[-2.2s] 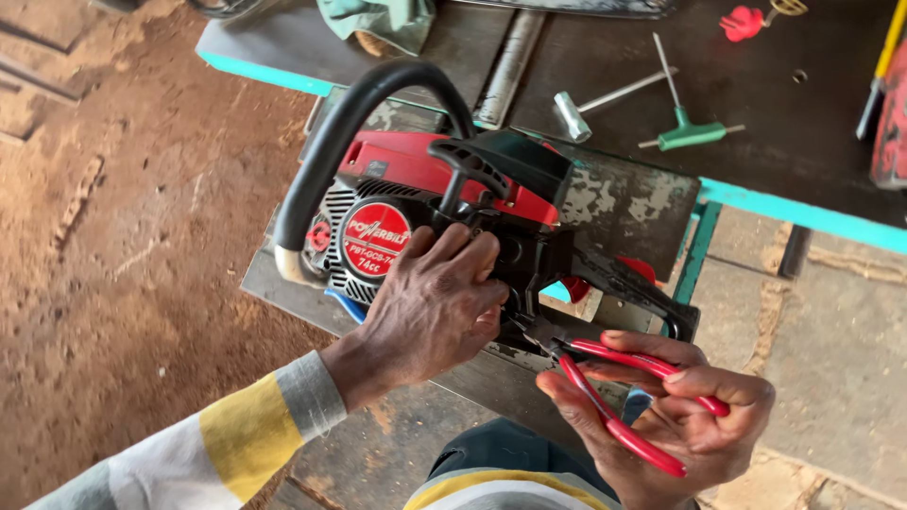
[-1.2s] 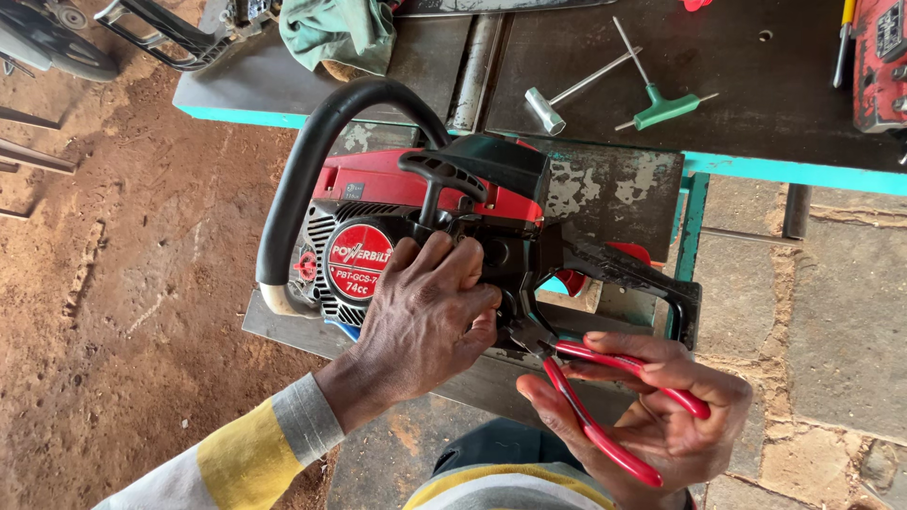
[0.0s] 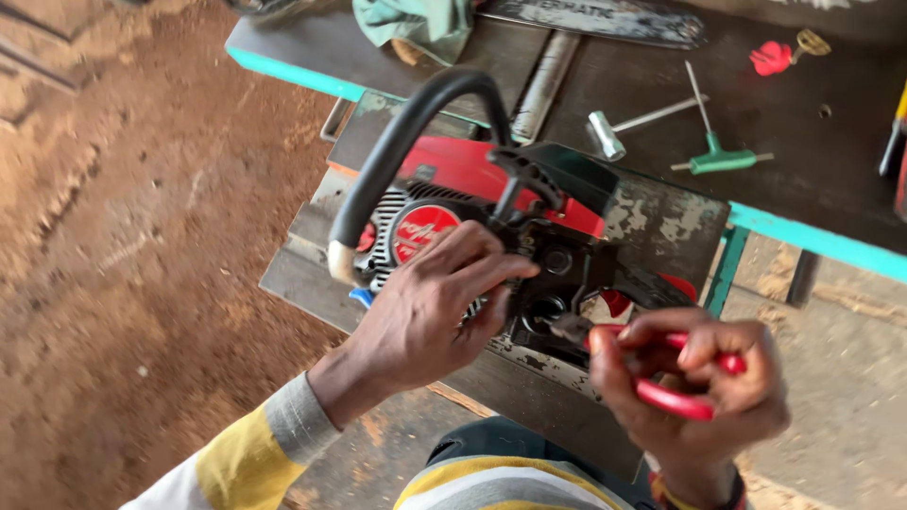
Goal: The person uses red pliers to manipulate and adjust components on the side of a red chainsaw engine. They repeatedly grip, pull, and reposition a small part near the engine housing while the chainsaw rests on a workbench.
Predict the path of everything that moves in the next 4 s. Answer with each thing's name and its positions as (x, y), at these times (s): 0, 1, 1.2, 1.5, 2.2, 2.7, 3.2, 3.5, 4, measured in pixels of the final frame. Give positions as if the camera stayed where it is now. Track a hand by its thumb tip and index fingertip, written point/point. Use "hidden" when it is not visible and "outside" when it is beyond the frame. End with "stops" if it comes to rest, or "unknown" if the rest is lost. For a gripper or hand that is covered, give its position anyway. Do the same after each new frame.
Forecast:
red-handled pliers: (638, 358) (540, 273) (548, 256) (564, 239) (557, 226) (525, 240) (663, 243) (787, 245) (738, 230)
red and black chainsaw: (485, 234) (464, 226) (464, 226) (464, 226) (464, 226) (464, 226) (464, 226) (464, 226) (493, 238)
left hand: (497, 298)/(527, 267) (509, 348)/(539, 214) (539, 343)/(563, 185) (571, 315)/(571, 159) (555, 277)/(574, 205) (555, 263)/(568, 218) (524, 301)/(540, 209) (525, 387)/(536, 330) (526, 379)/(518, 292)
right hand: (604, 335)/(678, 341) (494, 283)/(542, 261) (500, 270)/(532, 234) (511, 258)/(564, 234) (521, 262)/(550, 205) (478, 300)/(535, 177) (713, 281)/(763, 143) outside (861, 222)/(832, 222)

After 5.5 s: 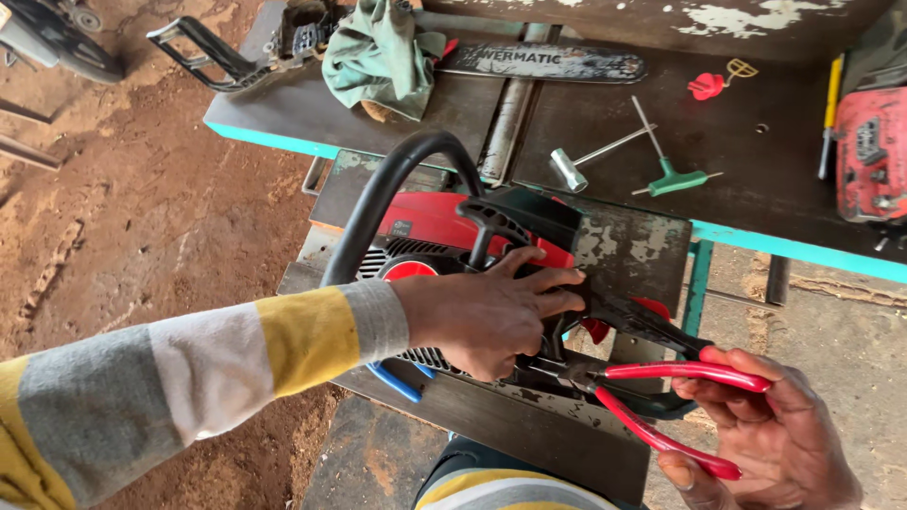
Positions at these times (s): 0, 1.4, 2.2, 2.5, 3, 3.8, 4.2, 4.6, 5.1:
red-handled pliers: (635, 394) (617, 365) (597, 329) (589, 322) (594, 323) (590, 337) (571, 316) (517, 283) (465, 261)
red and black chainsaw: (475, 269) (456, 260) (451, 261) (455, 263) (457, 269) (460, 270) (455, 269) (425, 257) (425, 257)
left hand: (501, 371)/(492, 358) (491, 367)/(474, 353) (484, 367)/(476, 354) (483, 367)/(476, 352) (479, 371)/(479, 355) (486, 367)/(481, 353) (495, 362)/(494, 344) (448, 375)/(459, 347) (489, 330)/(444, 194)
right hand: (667, 454)/(732, 350) (647, 398)/(706, 303) (635, 350)/(663, 253) (624, 344)/(656, 238) (626, 333)/(660, 241) (622, 353)/(677, 273) (579, 317)/(633, 245) (506, 280)/(547, 208) (434, 274)/(467, 208)

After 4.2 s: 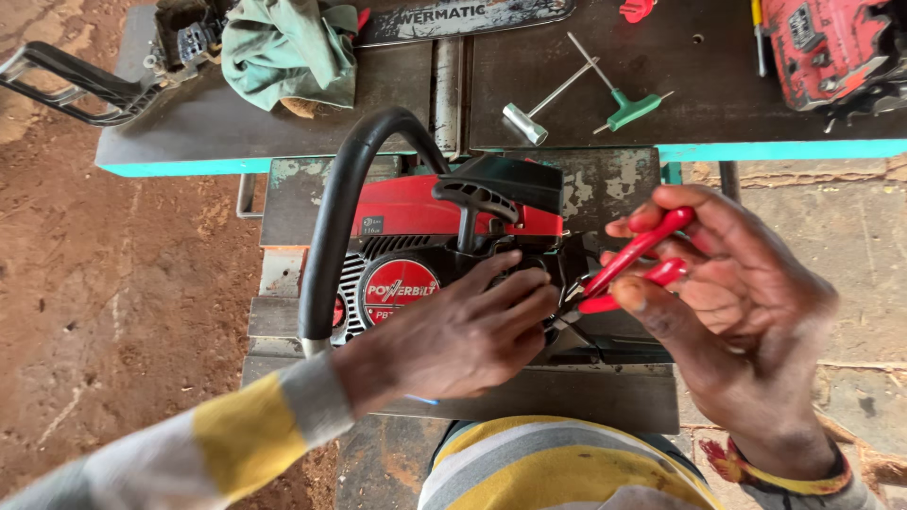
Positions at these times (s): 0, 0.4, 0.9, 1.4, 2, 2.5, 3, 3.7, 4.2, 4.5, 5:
red-handled pliers: (616, 279) (550, 261) (484, 252) (485, 212) (509, 229) (511, 270) (502, 311) (482, 309) (467, 315) (471, 313) (477, 321)
red and black chainsaw: (456, 262) (431, 255) stops
green T-handle wrench: (628, 106) (628, 106) (628, 106) (628, 106) (628, 106) (628, 106) (628, 106) (688, 107) (714, 183) (621, 251) (583, 275)
left hand: (521, 346)/(515, 328) (483, 377)/(488, 344) (529, 320)/(433, 182) (534, 214)/(510, 137) (536, 219)/(544, 179) (542, 248)/(557, 253) (535, 272)/(545, 279) (511, 271)/(524, 275) (489, 272)/(512, 277) (494, 273)/(514, 272) (497, 283)/(519, 282)
right hand: (627, 278)/(664, 185) (537, 260)/(563, 168) (454, 276)/(469, 191) (445, 265)/(454, 182) (549, 237)/(529, 128) (594, 272)/(578, 258) (618, 160)/(608, 140) (716, 73)/(720, 73) (738, 192)/(692, 170) (622, 255)/(608, 261) (572, 291)/(570, 270)

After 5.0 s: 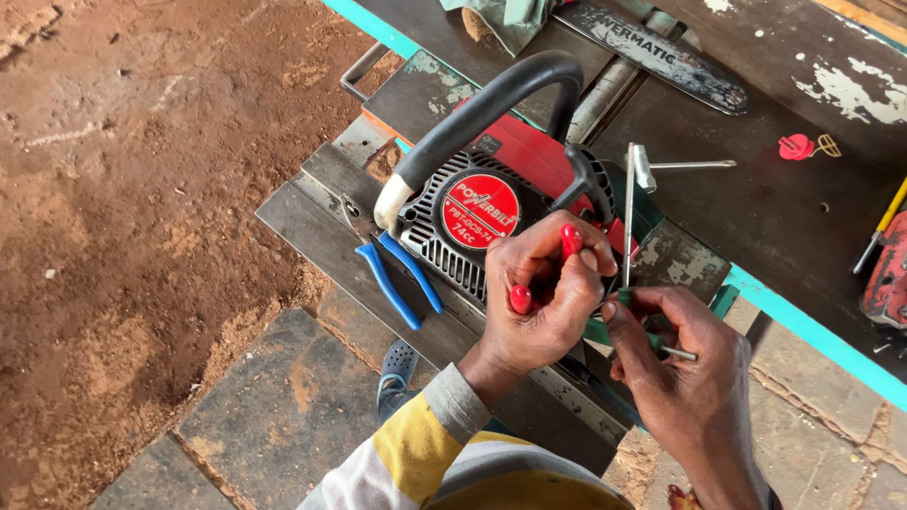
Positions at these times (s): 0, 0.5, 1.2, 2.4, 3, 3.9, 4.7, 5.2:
red-handled pliers: (546, 272) (541, 256) (531, 275) (572, 275) (613, 311) (750, 288) (665, 291) (686, 319)
red and black chainsaw: (522, 205) (522, 205) (522, 205) (522, 205) (522, 205) (497, 195) (505, 190) (510, 185)
green T-handle wrench: (624, 312) (632, 312) (631, 311) (735, 209) stops
left hand: (585, 253)/(601, 264) (578, 243)/(595, 252) (564, 245)/(581, 262) (602, 286)/(625, 238) (612, 355)/(576, 175) (413, 128)/(404, 134) (447, 127)/(408, 77) (544, 292)/(533, 263)
right hand: (609, 316)/(614, 303) (619, 322)/(616, 311) (618, 320)/(623, 311) (730, 249)/(726, 225) (598, 345)/(645, 308) (722, 270)/(699, 285) (652, 290)/(635, 319) (672, 307)/(657, 314)

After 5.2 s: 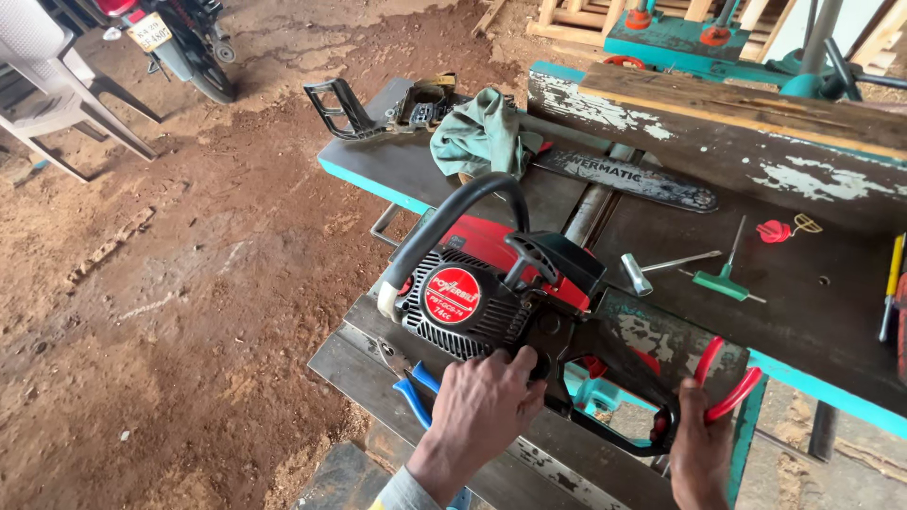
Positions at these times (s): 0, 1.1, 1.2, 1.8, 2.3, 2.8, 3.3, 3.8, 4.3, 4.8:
red-handled pliers: (711, 397) (644, 321) (603, 326) (586, 333) (591, 329) (588, 330) (599, 323) (603, 316) (602, 318) (594, 320)
left hand: (541, 389)/(526, 363) (553, 418)/(526, 412) (554, 422)/(522, 402) (524, 421)/(499, 380) (512, 405)/(494, 369) (564, 422)/(525, 422) (568, 376)/(558, 406) (546, 391)/(519, 407) (553, 398)/(520, 413) (538, 386)/(513, 399)
right hand: (692, 385)/(682, 395) (635, 317)/(651, 316) (596, 319)/(614, 320) (587, 324)/(605, 325) (587, 325)/(610, 332) (584, 325)/(605, 333) (592, 324)/(603, 328) (597, 318)/(602, 328) (596, 321)/(605, 330) (590, 321)/(601, 332)

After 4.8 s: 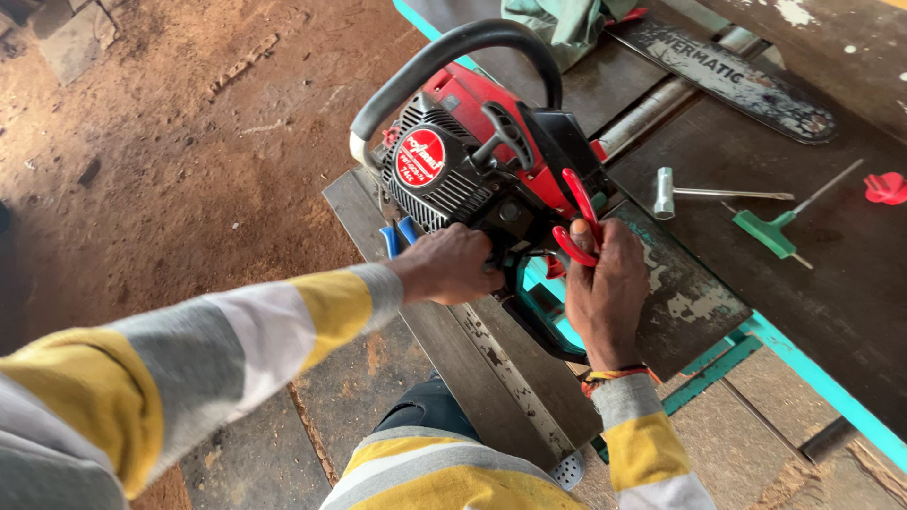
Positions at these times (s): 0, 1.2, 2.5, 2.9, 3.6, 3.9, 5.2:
left hand: (498, 276)/(472, 281) (520, 278)/(509, 289) (516, 278)/(497, 278) (514, 268)/(511, 263) (494, 284)/(495, 274) (492, 278)/(481, 285) (485, 299)/(484, 262)

